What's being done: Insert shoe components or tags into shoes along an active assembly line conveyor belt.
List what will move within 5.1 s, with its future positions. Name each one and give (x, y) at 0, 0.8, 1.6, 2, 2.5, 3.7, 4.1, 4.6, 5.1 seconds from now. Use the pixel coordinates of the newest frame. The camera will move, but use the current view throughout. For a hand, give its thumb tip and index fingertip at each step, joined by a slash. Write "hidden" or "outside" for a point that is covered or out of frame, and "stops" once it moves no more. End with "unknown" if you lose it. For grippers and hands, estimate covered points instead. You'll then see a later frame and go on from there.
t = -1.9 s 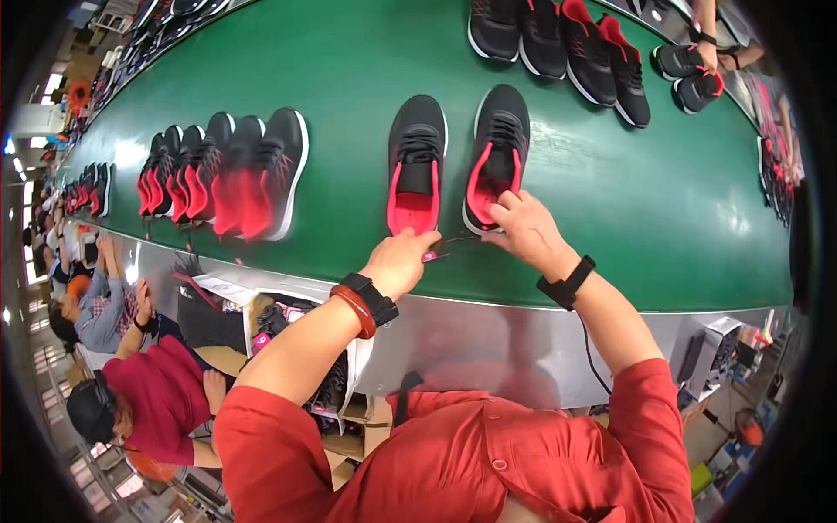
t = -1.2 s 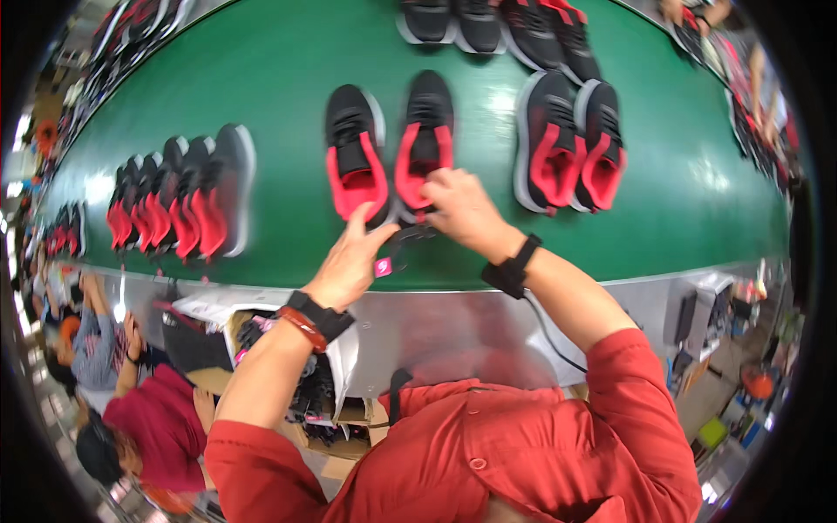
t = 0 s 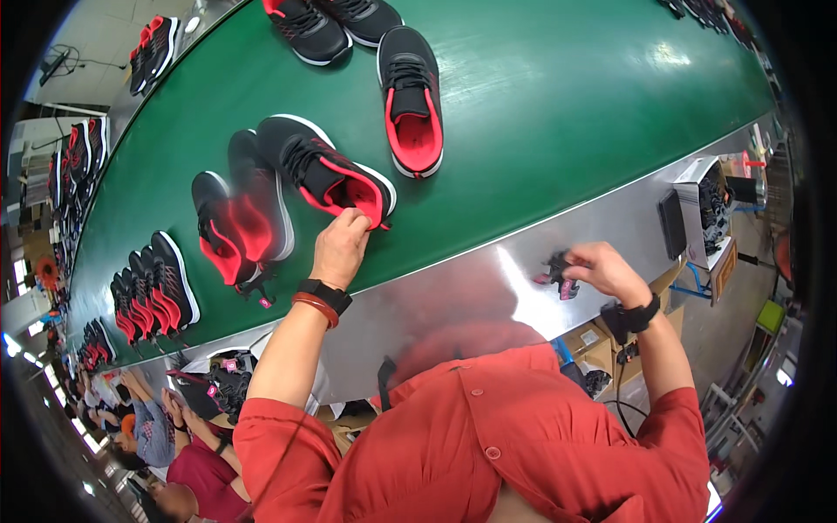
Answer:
black and red sneaker: (327, 170) (331, 166) (320, 174) (315, 179) (301, 195) stops
black and red sneaker: (411, 102) (411, 102) (384, 129) (375, 143) (353, 175) stops
black and red sneaker: hidden hidden hidden (480, 92) (480, 92) (435, 132) (432, 138) (427, 141) (425, 143)
black plastic hanger with pink size tag: (555, 272) (382, 262) (375, 229) (371, 243) (353, 253) stops
black plastic hanger with pink size tag: hidden hidden hidden hidden hidden (492, 216) (475, 218) (465, 225) (467, 234)
left hand: (368, 232)/(368, 225) (358, 239)/(363, 217) (360, 249)/(372, 229) (361, 251)/(372, 231) (326, 264)/(339, 234) (456, 207)/(461, 194) (449, 201)/(451, 190) (441, 207)/(441, 195) (438, 208)/(445, 191)
right hand: (569, 275)/(576, 265) (395, 255)/(408, 259) (414, 211)/(417, 188) (409, 217)/(408, 206) (498, 217)/(501, 208) (496, 225)/(496, 230) (478, 227)/(485, 220) (470, 233)/(473, 229) (469, 237)/(482, 248)

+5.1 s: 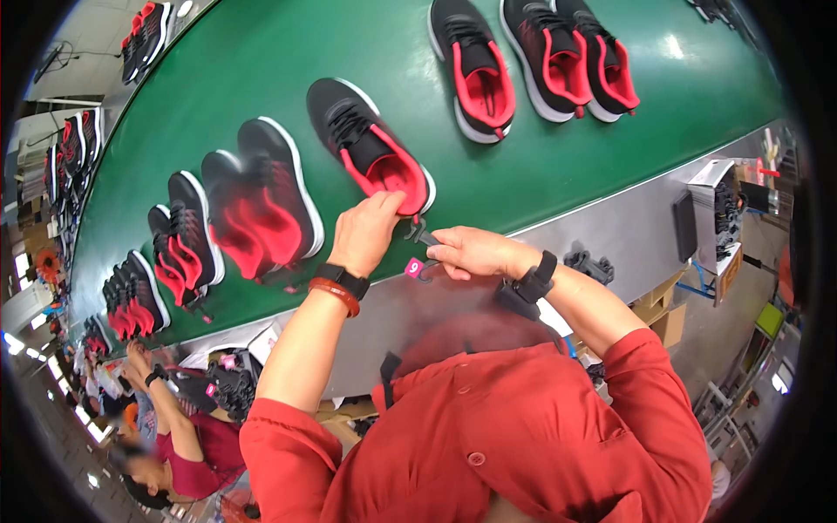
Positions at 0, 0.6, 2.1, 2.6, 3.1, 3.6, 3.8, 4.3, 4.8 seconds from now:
black and red sneaker: (370, 145) (352, 154) (303, 187) stops
black and red sneaker: (471, 71) (457, 78) (359, 158) stops
black and red sneaker: (544, 56) (544, 56) (544, 56) (528, 67) (488, 103) (469, 111) (476, 109) (460, 111) (452, 117)
black and red sneaker: (599, 59) (599, 59) (599, 59) (599, 59) (599, 59) (599, 59) (599, 59) (552, 71) (543, 94)
black plastic hanger with pink size tag: (424, 248) (412, 212) hidden hidden (350, 266) stops
black plastic hanger with pink size tag: hidden hidden hidden (591, 263) (579, 227) (514, 216) (507, 204) (505, 181) (511, 177)
left hand: (394, 217)/(401, 197) (385, 237)/(400, 207) (461, 183)/(482, 156) (479, 117)/(492, 99) (485, 180)/(492, 172) (479, 184)/(486, 173) (471, 183)/(485, 158) (473, 199)/(489, 175) (481, 190)/(487, 177)
right hand: (428, 250)/(446, 261) (480, 153)/(484, 133) (665, 504)/(663, 483) (602, 271)/(607, 252) (592, 234)/(591, 235) (525, 212)/(524, 215) (512, 197)/(519, 212) (568, 135)/(562, 118) (536, 166)/(538, 154)

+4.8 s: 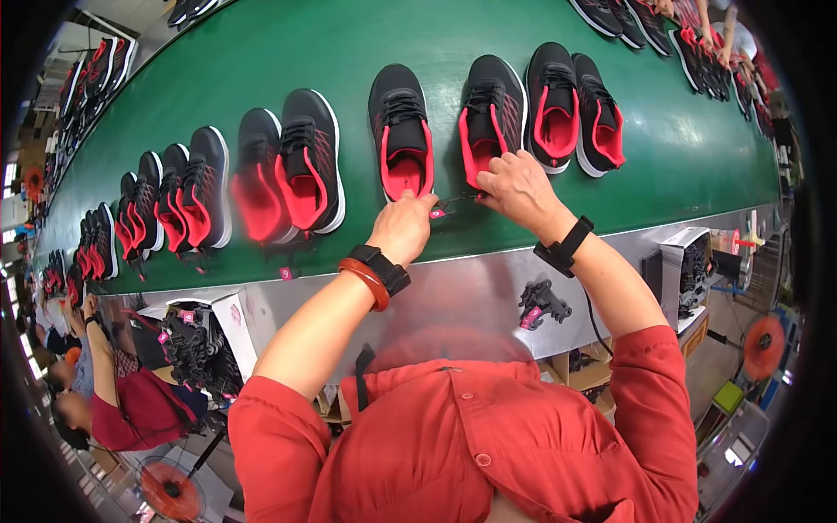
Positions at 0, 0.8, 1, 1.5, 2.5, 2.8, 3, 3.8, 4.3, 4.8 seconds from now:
black and red sneaker: (402, 133) (395, 122) (389, 118) (332, 144) stops
black and red sneaker: (492, 120) (462, 103) (441, 104) (391, 127) stops
black and red sneaker: (552, 107) (552, 107) (552, 107) (552, 107) (498, 114) (505, 118) (501, 117) (486, 122) (482, 116) (449, 121)
black and red sneaker: (598, 115) (598, 115) (598, 115) (598, 115) (598, 115) (598, 115) (598, 115) (547, 116) (542, 108) (503, 124)
black plastic hanger with pink size tag: (452, 204) (458, 186) (445, 195) (363, 228) stops
black plastic hanger with pink size tag: hidden hidden hidden hidden (538, 214) (544, 213) (546, 205) (532, 189) (527, 193) (492, 225)
left hand: (419, 211)/(430, 201) (452, 178)/(454, 175) (445, 198)/(451, 184) (497, 161)/(526, 136) (506, 192)/(513, 187) (494, 196)/(524, 174) (494, 208)/(523, 187) (487, 200)/(503, 189) (488, 196)/(502, 182) (464, 207)/(477, 172)
right hand: (483, 198)/(487, 185) (495, 150)/(485, 130) (479, 167)/(462, 139) (581, 288)/(586, 270) (529, 224)/(525, 223) (529, 211)/(519, 221) (558, 178)/(553, 177) (552, 193)/(558, 178) (540, 179)/(540, 172) (541, 189)/(531, 166)

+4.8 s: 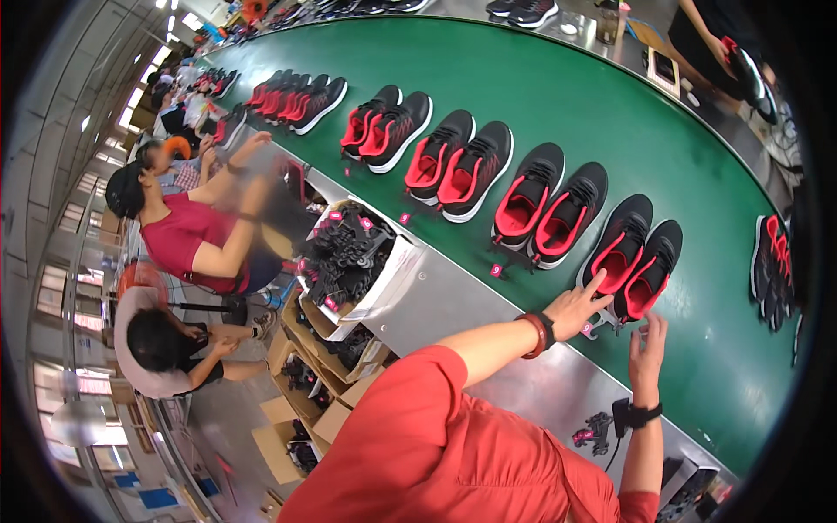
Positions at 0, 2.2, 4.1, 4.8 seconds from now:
black and red sneaker: (615, 248) (596, 225) stops
black plastic hanger with pink size tag: hidden (603, 433) (611, 343) (609, 343)
right hand: (634, 338)/(640, 317) (611, 444)/(626, 436) (613, 350)/(603, 358) (609, 351)/(600, 352)

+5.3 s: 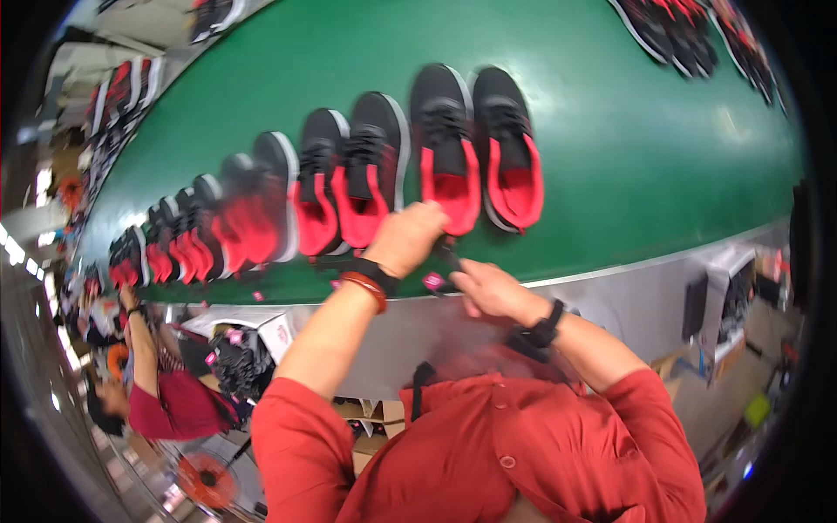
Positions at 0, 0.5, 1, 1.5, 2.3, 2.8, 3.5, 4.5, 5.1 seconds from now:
black and red sneaker: (445, 148) (424, 145) (417, 153) (415, 154) stops
black and red sneaker: (507, 148) (495, 136) (485, 130) (484, 125) (465, 138) stops
black and red sneaker: hidden hidden (554, 127) (554, 127) (552, 137) (558, 142) (550, 144) (523, 154) (509, 164)
black and red sneaker: hidden hidden (610, 157) (610, 157) (610, 157) (610, 157) (610, 157) (584, 162) (573, 158)
black plastic hanger with pink size tag: (443, 265) (462, 242) (466, 236) (462, 245) (438, 254) stops
black plastic hanger with pink size tag: hidden hidden hidden hidden (599, 325) (584, 272) (556, 258) (543, 252) (533, 254)
left hand: (438, 232)/(444, 224) (447, 243)/(466, 212) (430, 250)/(443, 233) (438, 250)/(447, 231) (525, 220)/(540, 199) (540, 232)/(550, 220) (533, 232)/(545, 219) (515, 255)/(534, 230) (505, 260)/(509, 250)
right hand: (455, 275)/(467, 286) (545, 217)/(523, 186) (502, 232)/(510, 209) (494, 221)/(492, 206) (612, 333)/(618, 320) (595, 285)/(593, 290) (565, 270)/(559, 279) (597, 254)/(597, 227) (564, 256)/(578, 237)

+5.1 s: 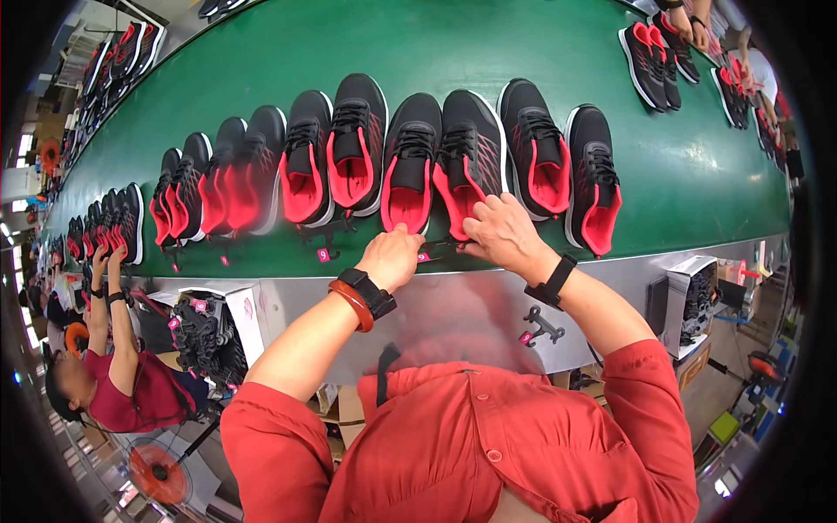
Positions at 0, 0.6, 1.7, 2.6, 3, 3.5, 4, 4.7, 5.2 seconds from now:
black and red sneaker: (471, 160) (487, 144) (498, 147) (495, 146) (480, 148) (469, 155) stops
black and red sneaker: (534, 146) (534, 146) (534, 146) (534, 146) (534, 146) (534, 146) (535, 154) (536, 165) (534, 166)
black plastic hanger with pink size tag: (438, 248) (448, 239) (449, 235) (455, 236) (449, 246) (472, 241) stops
black plastic hanger with pink size tag: (541, 326) (541, 326) (541, 326) (541, 326) (541, 326) (564, 319) (579, 315) (565, 305) (523, 260)
left hand: (409, 251)/(416, 244) (416, 245)/(430, 230) (415, 247)/(424, 241) (421, 248)/(429, 241) (427, 252)/(441, 235) (408, 261)/(438, 232) (508, 216)/(515, 207) (505, 232)/(513, 221) (505, 233)/(513, 221)
right hand: (465, 251)/(478, 234) (470, 228)/(477, 218) (481, 225)/(486, 216) (481, 217)/(488, 219) (478, 217)/(483, 204) (518, 244)/(515, 235) (587, 324)/(594, 313) (574, 314)/(578, 304) (529, 272)/(524, 274)

